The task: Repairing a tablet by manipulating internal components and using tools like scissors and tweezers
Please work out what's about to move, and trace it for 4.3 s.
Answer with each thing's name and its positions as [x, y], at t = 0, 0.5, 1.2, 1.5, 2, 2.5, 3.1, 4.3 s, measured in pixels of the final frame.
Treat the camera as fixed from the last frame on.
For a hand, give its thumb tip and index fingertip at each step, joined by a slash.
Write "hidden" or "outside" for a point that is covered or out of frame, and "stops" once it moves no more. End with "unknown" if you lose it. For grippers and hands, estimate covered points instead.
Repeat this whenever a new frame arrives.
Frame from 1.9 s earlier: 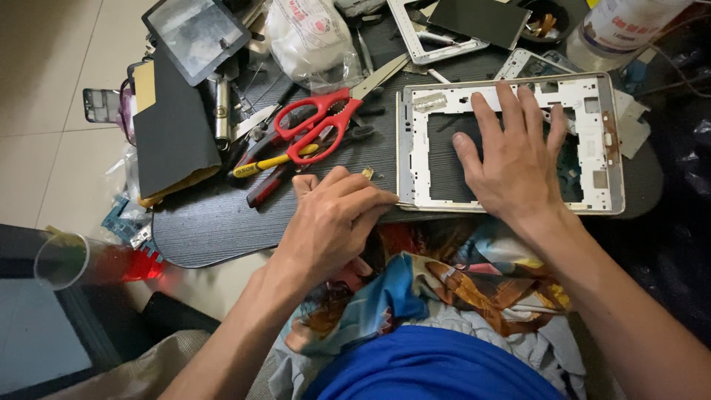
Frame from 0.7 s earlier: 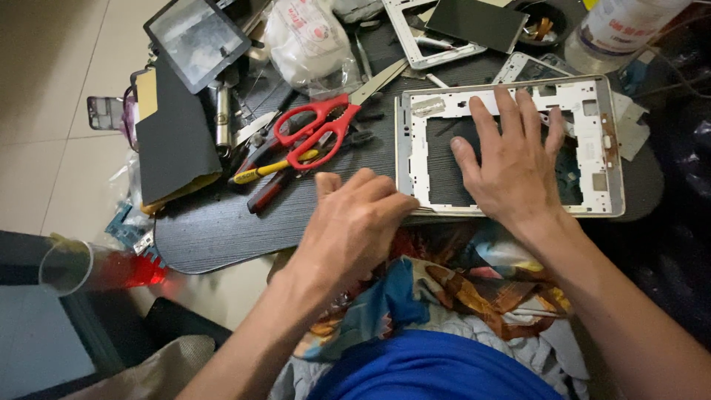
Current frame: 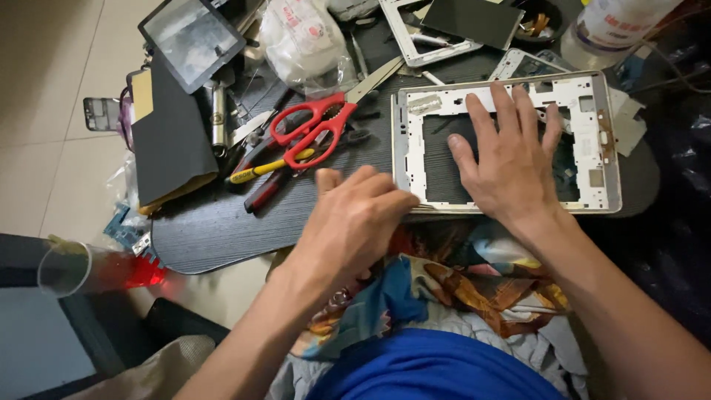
small thin metal blade: hidden hidden [385, 175] [400, 183] [402, 183] hidden hidden [396, 167]
left hand: [405, 204]/[415, 202] [408, 213]/[418, 208] [376, 187]/[378, 177] [382, 196]/[384, 188] [384, 194]/[380, 199] [385, 200]/[386, 196] [385, 200]/[376, 204] [386, 179]/[388, 169]
right hand: [454, 138]/[474, 97] [455, 139]/[475, 97] [435, 154]/[439, 122] [420, 185]/[424, 181] [406, 206]/[426, 165] [403, 209]/[421, 171] stops

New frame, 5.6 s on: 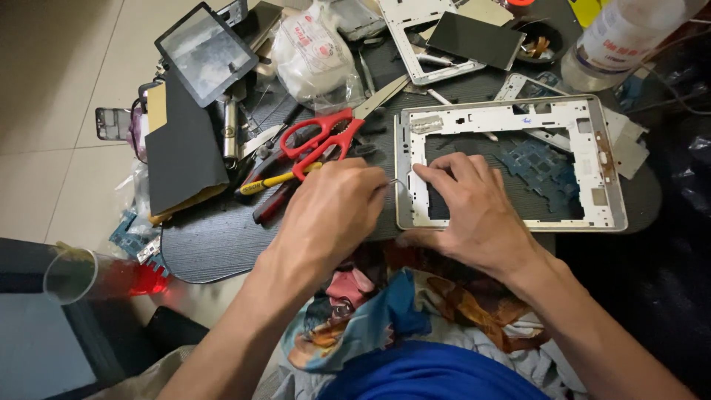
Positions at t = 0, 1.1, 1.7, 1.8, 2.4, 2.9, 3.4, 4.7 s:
small thin metal blade: [398, 184] [435, 167] [417, 176] [417, 176] [417, 182] [420, 171] [415, 176] [421, 201]
left hand: [382, 193]/[374, 197] [410, 207]/[389, 181] [410, 207]/[393, 187] [411, 206]/[393, 186] [411, 205]/[393, 186] [410, 206]/[393, 186] [412, 208]/[394, 188] [396, 207]/[392, 184]
right hand: [402, 244]/[414, 168] [436, 182]/[439, 164] [430, 183]/[433, 174] [430, 182]/[432, 175] [420, 185]/[425, 183] [428, 177]/[433, 176] [423, 180]/[428, 177] [433, 209]/[429, 206]

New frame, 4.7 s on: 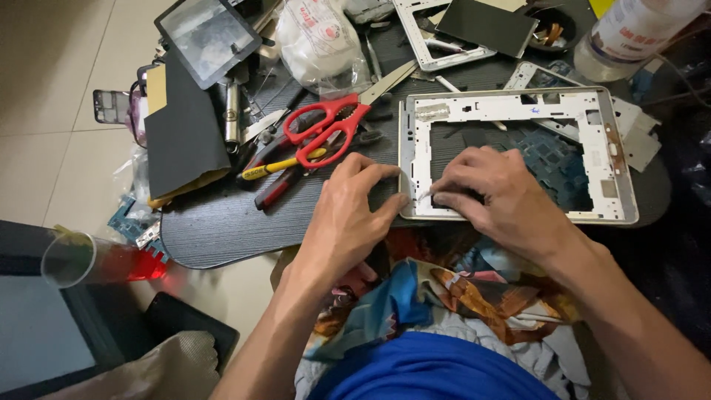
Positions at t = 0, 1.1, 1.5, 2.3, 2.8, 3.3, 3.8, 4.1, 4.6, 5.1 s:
small thin metal blade: [425, 194] [426, 198] [424, 200] [421, 198] [423, 200] [420, 198] [421, 197] [420, 200] [454, 172] [445, 177]
right hand: [438, 203]/[434, 200] [444, 203]/[443, 195] [444, 205]/[441, 199] [436, 206]/[435, 200] [447, 211]/[434, 199] [436, 207]/[433, 200] [440, 212]/[433, 197] [437, 209]/[435, 201] [470, 181]/[473, 166] [459, 190]/[458, 172]

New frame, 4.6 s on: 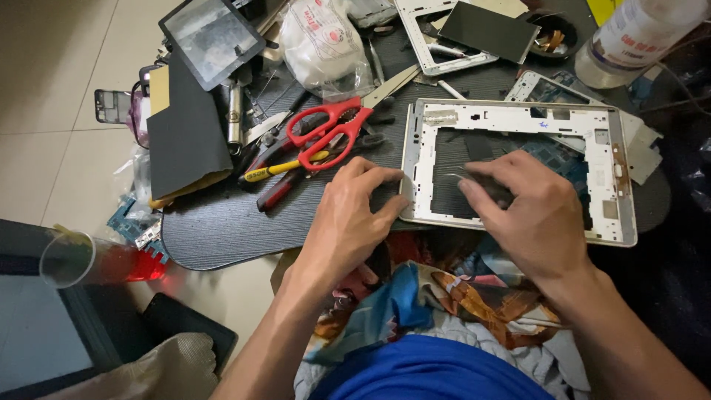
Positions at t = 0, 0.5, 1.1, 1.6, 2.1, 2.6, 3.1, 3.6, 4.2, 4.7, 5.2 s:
small thin metal blade: [455, 176] [447, 180] [436, 206] [420, 211] [421, 206] [420, 211] [422, 215] [420, 211] [422, 196] [418, 207] [416, 211]
left hand: [404, 201]/[399, 182] [403, 201]/[404, 175] [400, 203]/[406, 171] [400, 204]/[405, 183] [404, 204]/[407, 188] [401, 200]/[404, 186] [404, 205]/[408, 188] [402, 203]/[407, 188] [388, 197]/[404, 181] stops
right hand: [471, 185]/[475, 170] [460, 194]/[459, 175] [449, 218]/[445, 209] [441, 218]/[437, 214] [437, 216]/[435, 209] [434, 212]/[431, 208] [435, 217]/[435, 213] [433, 218]/[434, 216] [432, 206]/[431, 202] [426, 209]/[426, 208] [432, 219]/[431, 212]

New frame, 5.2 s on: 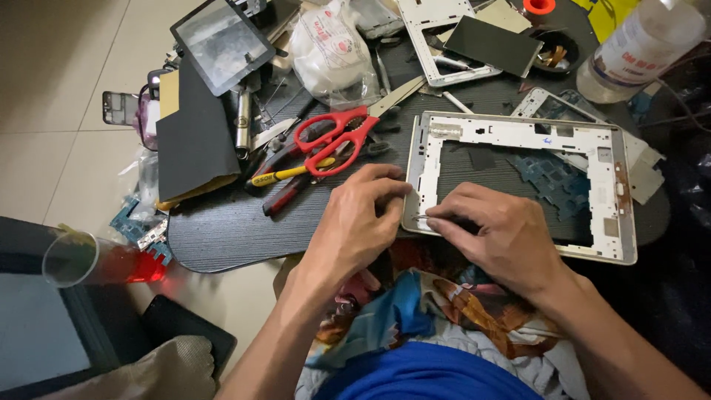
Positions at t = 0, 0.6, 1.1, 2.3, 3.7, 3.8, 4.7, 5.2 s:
small thin metal blade: [421, 217] [421, 221] [423, 199] [417, 160] stops
right hand: [437, 225]/[437, 219] [434, 229]/[433, 223] [436, 205]/[436, 203] [426, 160]/[431, 161] stops

